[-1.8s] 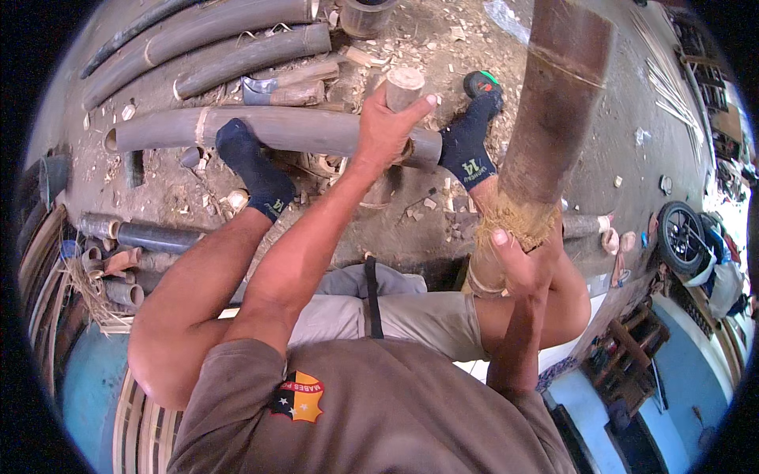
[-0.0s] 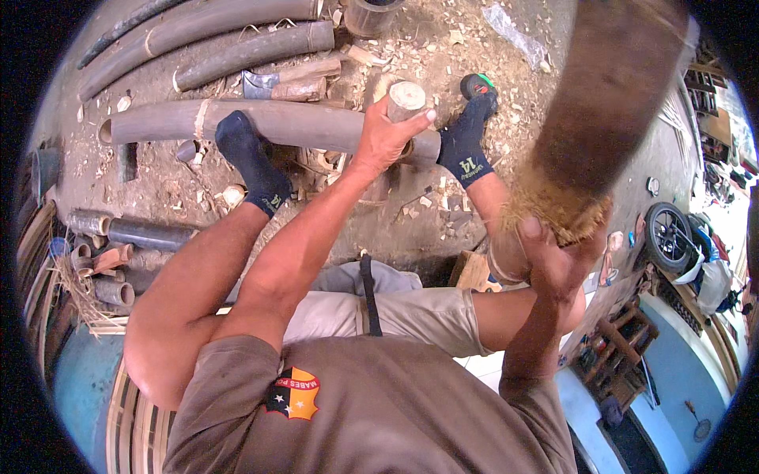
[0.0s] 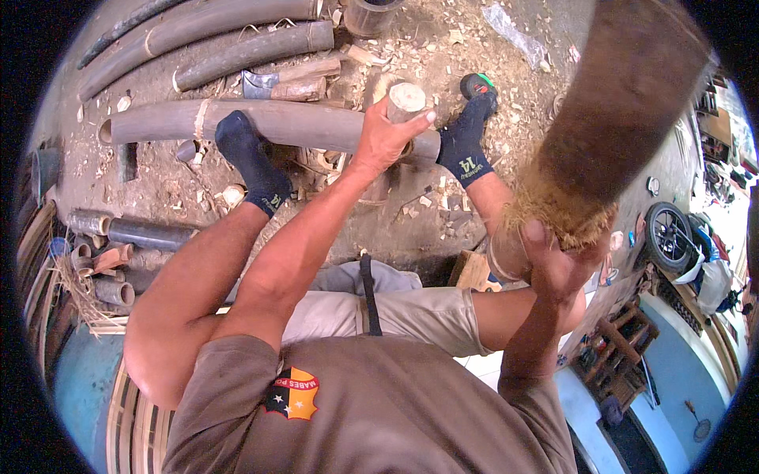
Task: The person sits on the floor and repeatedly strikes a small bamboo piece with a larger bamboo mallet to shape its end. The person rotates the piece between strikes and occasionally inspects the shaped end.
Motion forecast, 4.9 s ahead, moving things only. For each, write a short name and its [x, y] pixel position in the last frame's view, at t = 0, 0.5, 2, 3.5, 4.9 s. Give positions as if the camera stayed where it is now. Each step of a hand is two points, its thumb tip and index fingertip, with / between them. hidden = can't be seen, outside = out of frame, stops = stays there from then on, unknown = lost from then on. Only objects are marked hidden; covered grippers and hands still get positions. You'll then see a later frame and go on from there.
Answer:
thick bamboo mallet with frayed middle: [593, 148] [624, 184] [548, 174] [427, 122] [534, 229]
chisel with round wooden handle: [406, 104] [407, 99] [416, 126] [339, 113] [463, 140]
left hand: [435, 117]/[421, 104] [433, 116]/[420, 101] [432, 141]/[424, 114] [324, 134]/[334, 100] [452, 151]/[451, 120]
right hand: [488, 229]/[555, 165] [509, 234]/[582, 183] [445, 225]/[495, 169] [401, 151]/[447, 126] [489, 280]/[515, 239]

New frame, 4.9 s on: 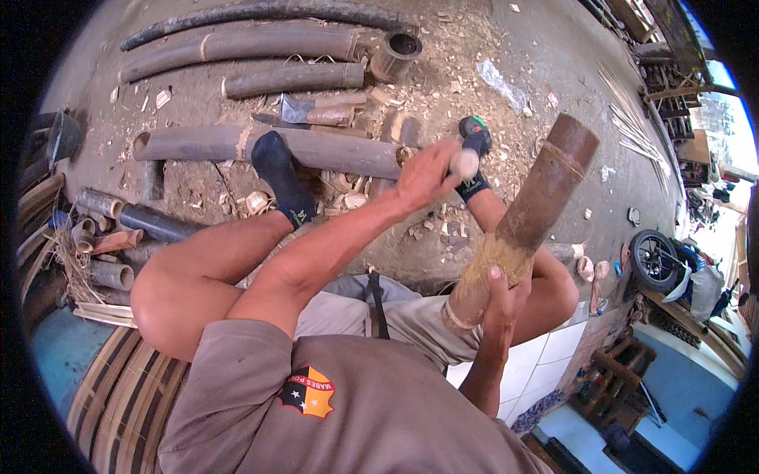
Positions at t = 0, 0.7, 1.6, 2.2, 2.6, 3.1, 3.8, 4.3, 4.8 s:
thick bamboo mallet with frayed middle: [524, 223] [497, 237] [321, 260] [362, 190] [402, 177] [456, 213] [505, 229] [510, 219] [502, 208]
chisel with round wooden handle: [463, 165] [434, 218] [406, 192] [390, 169] [400, 183] [411, 199] [426, 206] [435, 181] [393, 30]
left hand: [454, 175]/[454, 148] [435, 222]/[446, 203] [420, 195]/[421, 179] [412, 175]/[413, 161] [407, 173]/[409, 157] [420, 209]/[426, 187] [430, 210]/[437, 188] [441, 170]/[440, 150] [415, 36]/[402, 33]
right hand: [492, 266]/[510, 239] [457, 294]/[493, 255] [387, 286]/[423, 229] [394, 264]/[438, 205] [400, 249]/[441, 190] [436, 271]/[474, 232] [462, 282]/[495, 256] [458, 276]/[492, 249] [461, 258]/[491, 232]

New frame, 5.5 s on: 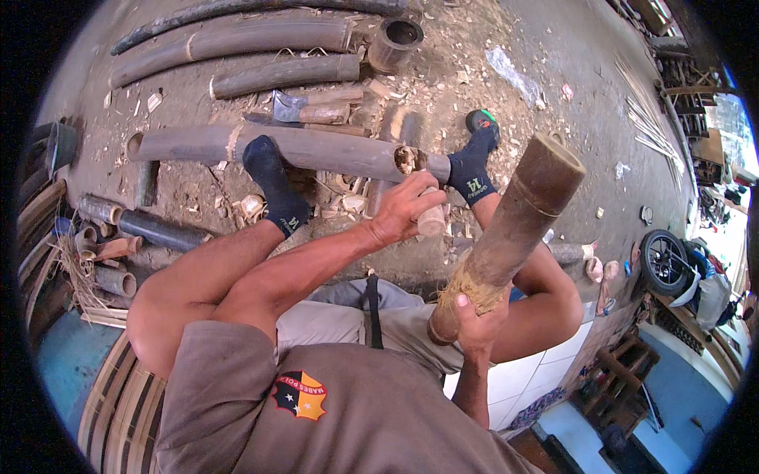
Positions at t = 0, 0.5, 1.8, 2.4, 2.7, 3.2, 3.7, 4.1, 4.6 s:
thick bamboo mallet with frayed middle: [508, 237] [499, 237] [421, 158] [434, 132] [511, 181] [511, 222] [488, 222] [489, 224] [505, 219]
chisel with round wooden handle: [431, 218] [431, 212] hidden hidden [424, 201] [441, 216] [429, 211] [432, 208] [423, 199]
left hand: [439, 219]/[442, 198] [438, 216]/[440, 193] [424, 160]/[422, 140] [434, 144]/[433, 124] [428, 202]/[436, 186] [434, 216]/[451, 192] [430, 213]/[439, 192] [429, 210]/[439, 188] [434, 203]/[432, 181]
right hand: [457, 293]/[493, 265] [446, 296]/[484, 264] [431, 228]/[472, 169] [448, 200]/[487, 146] [479, 232]/[516, 194] [477, 267]/[505, 240] [459, 272]/[491, 238] [460, 273]/[492, 239] [450, 276]/[494, 237]

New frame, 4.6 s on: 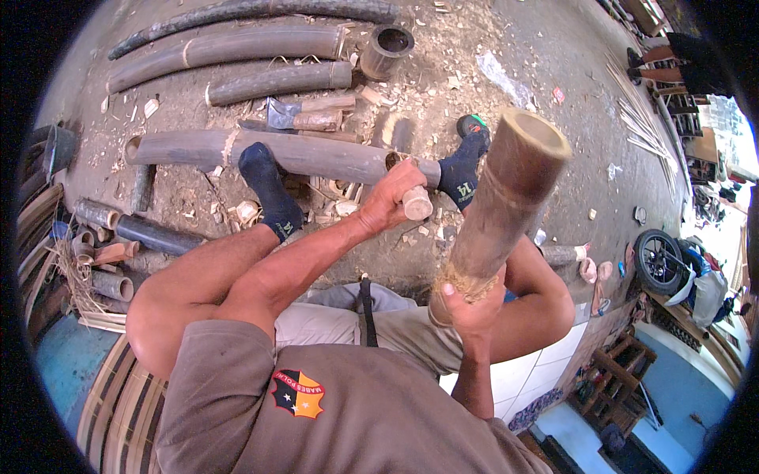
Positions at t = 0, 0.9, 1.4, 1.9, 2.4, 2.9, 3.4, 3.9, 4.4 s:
thick bamboo mallet with frayed middle: [496, 223] [500, 232] [503, 226] [501, 216] [469, 206] [508, 230] [509, 235] [437, 219] [494, 231]
chisel with round wooden handle: [416, 204] [433, 210] [432, 206] [430, 197] [417, 192] [434, 215] [430, 205] [408, 192] [435, 213]
left hand: [427, 208]/[425, 186] [430, 212]/[439, 192] [436, 210]/[436, 188] [440, 202]/[433, 180] [429, 196]/[426, 176] [437, 217]/[439, 197] [435, 208]/[434, 188] [433, 203]/[433, 177] [434, 215]/[440, 193]
right hand: [442, 279]/[485, 240] [444, 286]/[487, 255] [446, 284]/[490, 251] [435, 272]/[482, 240] [422, 271]/[472, 235] [440, 290]/[493, 258] [432, 289]/[481, 258] [420, 268]/[466, 228] [442, 287]/[490, 256]

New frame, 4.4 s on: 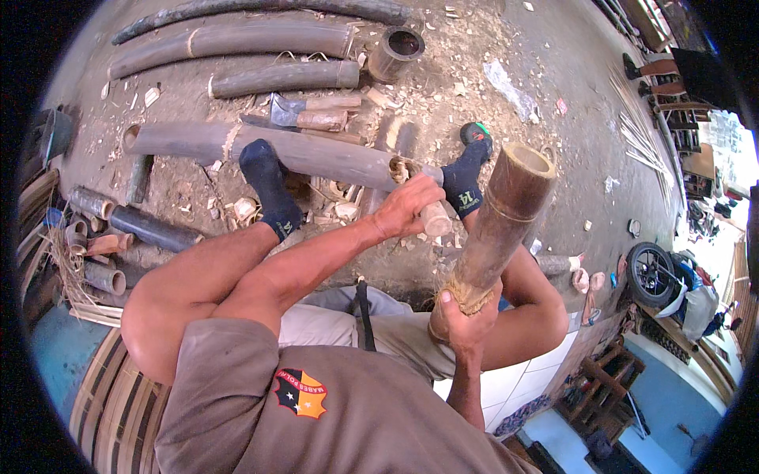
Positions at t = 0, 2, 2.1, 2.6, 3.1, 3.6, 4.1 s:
thick bamboo mallet with frayed middle: [493, 239] [422, 130] [412, 126] [473, 121] [469, 65] [447, 94] [408, 87]
chisel with round wooden handle: [434, 219] [387, 137] [405, 164] [387, 130] [387, 124] [405, 132] [371, 137]
left hand: [433, 221]/[441, 199] [418, 153]/[413, 149] [429, 180]/[423, 171] [415, 141]/[409, 137] [412, 136]/[408, 136] [429, 149]/[420, 135] [397, 139]/[381, 128]
right hand: [440, 294]/[488, 265] [445, 192]/[460, 131] [446, 197]/[459, 133] [467, 193]/[518, 125] [431, 112]/[456, 35] [449, 150]/[479, 81] [429, 146]/[449, 68]

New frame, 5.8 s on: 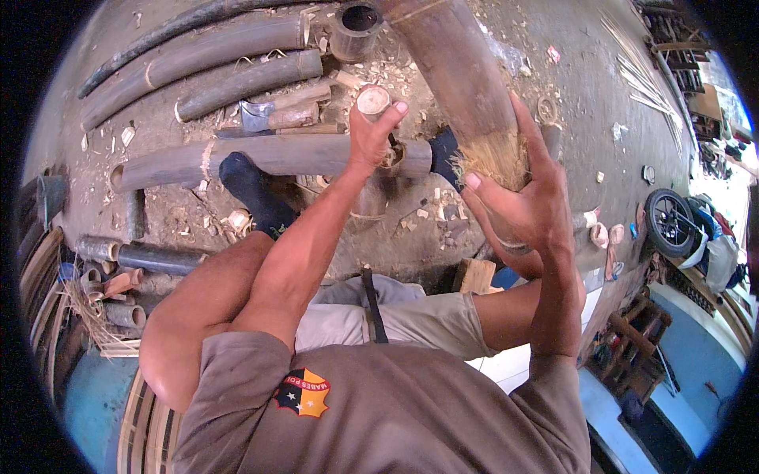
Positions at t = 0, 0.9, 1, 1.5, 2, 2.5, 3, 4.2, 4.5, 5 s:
thick bamboo mallet with frayed middle: [474, 104] [495, 62] [442, 74] [451, 76] [476, 60] [480, 104] [465, 159] [474, 214] [463, 208] [461, 211]
chisel with round wooden handle: [374, 104] [387, 91] [387, 91] [376, 93] [384, 95] [373, 95] [400, 118] [338, 147] [343, 145] [340, 160]
left hand: [407, 105]/[395, 102] [412, 99]/[406, 100] [413, 102]/[406, 97] [406, 95]/[397, 98] [408, 108]/[403, 105] [404, 107]/[395, 108] [426, 130]/[416, 120] [329, 164]/[341, 128] [333, 167]/[347, 132] [324, 165]/[347, 129]
right hand: [481, 174]/[514, 92] [455, 99]/[483, 36] [448, 129]/[456, 66] [452, 139]/[485, 55] [446, 112]/[471, 40] [472, 168]/[517, 93] [457, 221]/[499, 157] [458, 249]/[482, 211] [449, 246]/[474, 207] [448, 249]/[476, 209]

